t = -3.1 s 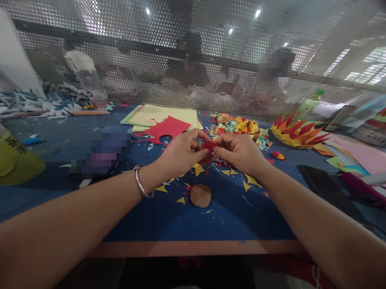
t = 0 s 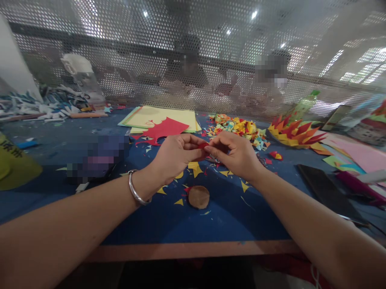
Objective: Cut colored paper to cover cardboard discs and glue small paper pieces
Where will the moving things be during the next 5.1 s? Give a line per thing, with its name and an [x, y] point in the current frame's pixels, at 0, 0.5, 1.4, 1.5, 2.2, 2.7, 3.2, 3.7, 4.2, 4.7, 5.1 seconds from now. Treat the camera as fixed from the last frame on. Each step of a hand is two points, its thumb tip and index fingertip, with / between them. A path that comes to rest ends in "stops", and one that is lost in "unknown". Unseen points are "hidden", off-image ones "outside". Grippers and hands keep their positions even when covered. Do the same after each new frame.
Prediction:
small red paper piece: [204, 146] [204, 146] [204, 150] [205, 150] [206, 152] [205, 169] stops
small yellow paper circle: [180, 175] [180, 175] [180, 175] [180, 175] [180, 175] [180, 175] [179, 171] [200, 154] stops
left hand: [213, 153]/[207, 146] [209, 157]/[207, 148] [213, 156]/[207, 158] [213, 156]/[207, 159] [210, 156]/[203, 164] [180, 170]/[183, 166] [180, 170]/[178, 168] [206, 153]/[200, 150] [210, 152]/[204, 150] [210, 155]/[203, 151] [208, 154]/[203, 154]
right hand: [206, 148]/[211, 153] [205, 150]/[209, 149] [206, 148]/[212, 151] [207, 147]/[213, 151] [207, 150]/[214, 155] [209, 168]/[213, 170] [211, 170]/[217, 173] [206, 161]/[204, 158] [208, 154]/[209, 157] [208, 153]/[211, 155] [208, 153]/[211, 155]

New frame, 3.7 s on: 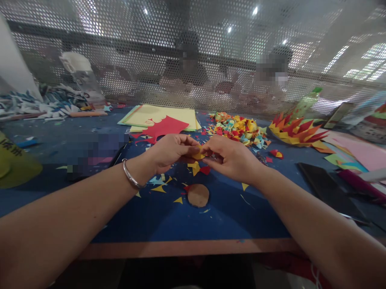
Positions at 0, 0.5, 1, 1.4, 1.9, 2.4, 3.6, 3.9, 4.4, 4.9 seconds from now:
left hand: [205, 152]/[199, 148] [210, 150]/[204, 149] [209, 154]/[202, 149] [208, 152]/[203, 152] [208, 153]/[202, 153] [204, 157]/[201, 159] [205, 151]/[201, 155] [207, 153]/[196, 158] [207, 153]/[202, 143] [202, 150]/[200, 149]
right hand: [206, 159]/[203, 156] [207, 152]/[209, 155] [207, 151]/[211, 153] [207, 151]/[211, 153] [207, 151]/[209, 155] [206, 153]/[209, 157] [209, 153]/[213, 156] [208, 153]/[212, 156] [209, 155]/[212, 159] [209, 150]/[209, 152]

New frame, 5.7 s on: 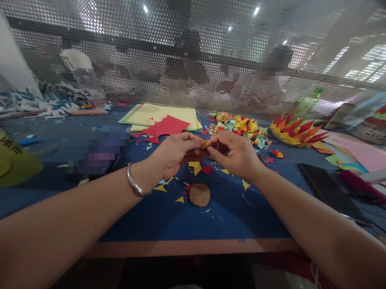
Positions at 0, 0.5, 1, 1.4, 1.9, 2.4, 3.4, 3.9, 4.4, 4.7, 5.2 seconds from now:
left hand: [206, 142]/[201, 143] [215, 150]/[205, 143] [211, 150]/[205, 146] [208, 150]/[204, 144] [215, 148]/[207, 148] [215, 145]/[208, 149] [210, 142]/[206, 151] [206, 138]/[200, 144] [204, 137]/[205, 138] [203, 137]/[206, 139] [206, 139]/[205, 140]
right hand: [209, 149]/[209, 151] [209, 147]/[213, 148] [206, 148]/[210, 147] [207, 147]/[210, 149] [206, 144]/[213, 146] [207, 143]/[213, 146] [210, 138]/[214, 149] [211, 144]/[212, 149] [208, 148]/[208, 149] stops

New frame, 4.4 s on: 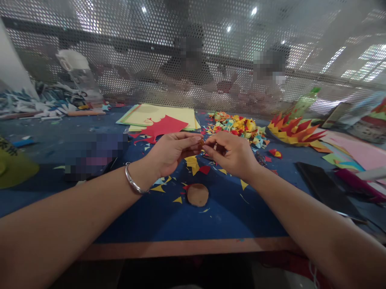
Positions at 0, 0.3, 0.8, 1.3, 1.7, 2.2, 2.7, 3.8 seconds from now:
small red paper piece: [204, 169] [204, 169] [204, 169] [204, 169] [204, 169] [204, 169] [204, 169] [205, 144]
left hand: [201, 137]/[202, 138] [200, 137]/[203, 139] [203, 139]/[203, 140] [204, 142]/[201, 141] [205, 143]/[200, 143] [205, 149]/[203, 146] [203, 148]/[202, 148] [203, 148]/[200, 144]
right hand: [205, 148]/[205, 149] [205, 148]/[206, 150] [206, 147]/[206, 149] [208, 147]/[206, 146] [207, 148]/[206, 147] [208, 149]/[210, 150] [210, 145]/[213, 148] [211, 147]/[214, 150]

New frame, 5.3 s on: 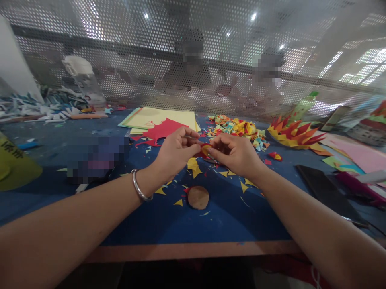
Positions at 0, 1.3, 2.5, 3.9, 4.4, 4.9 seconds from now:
small red paper piece: [203, 151] [202, 149] [201, 140] [212, 149] [214, 151] [215, 152]
small yellow paper circle: [206, 149] [202, 152] [199, 146] [209, 156] [211, 159] [211, 159]
blue hot glue gun: hidden [270, 164] [272, 179] [257, 168] [255, 171] [256, 173]
left hand: [203, 148]/[199, 138] [202, 154]/[195, 146] [199, 147]/[198, 142] [206, 156]/[208, 152] [206, 159]/[212, 155] [206, 160]/[213, 156]
right hand: [207, 151]/[212, 153] [208, 148]/[210, 156] [275, 186]/[272, 176] [257, 184]/[250, 186] [253, 184]/[247, 191] [252, 187]/[247, 188]

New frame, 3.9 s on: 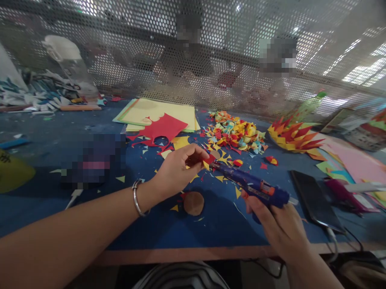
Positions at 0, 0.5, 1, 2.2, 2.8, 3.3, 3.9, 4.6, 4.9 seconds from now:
small yellow paper circle: [206, 165] [208, 168] [209, 169] [208, 168] [204, 167] [202, 165] [203, 164] [204, 156] [206, 156]
blue hot glue gun: [253, 185] [251, 188] [251, 189] [266, 189] [263, 181] [265, 182] [268, 185] stops
left hand: [203, 165]/[206, 161] [203, 168]/[210, 165] [204, 169]/[211, 166] [212, 170]/[206, 162] [206, 170]/[202, 162] [204, 168]/[202, 162] [205, 166]/[204, 156] [208, 158]/[199, 154] [209, 158]/[199, 154]
right hand: [252, 199]/[244, 198] [247, 199]/[241, 204] [246, 201]/[241, 200] [260, 198]/[259, 204] [263, 185]/[266, 178] [210, 166]/[210, 167] [212, 164]/[210, 168] [212, 163]/[209, 162] [211, 164]/[208, 163]

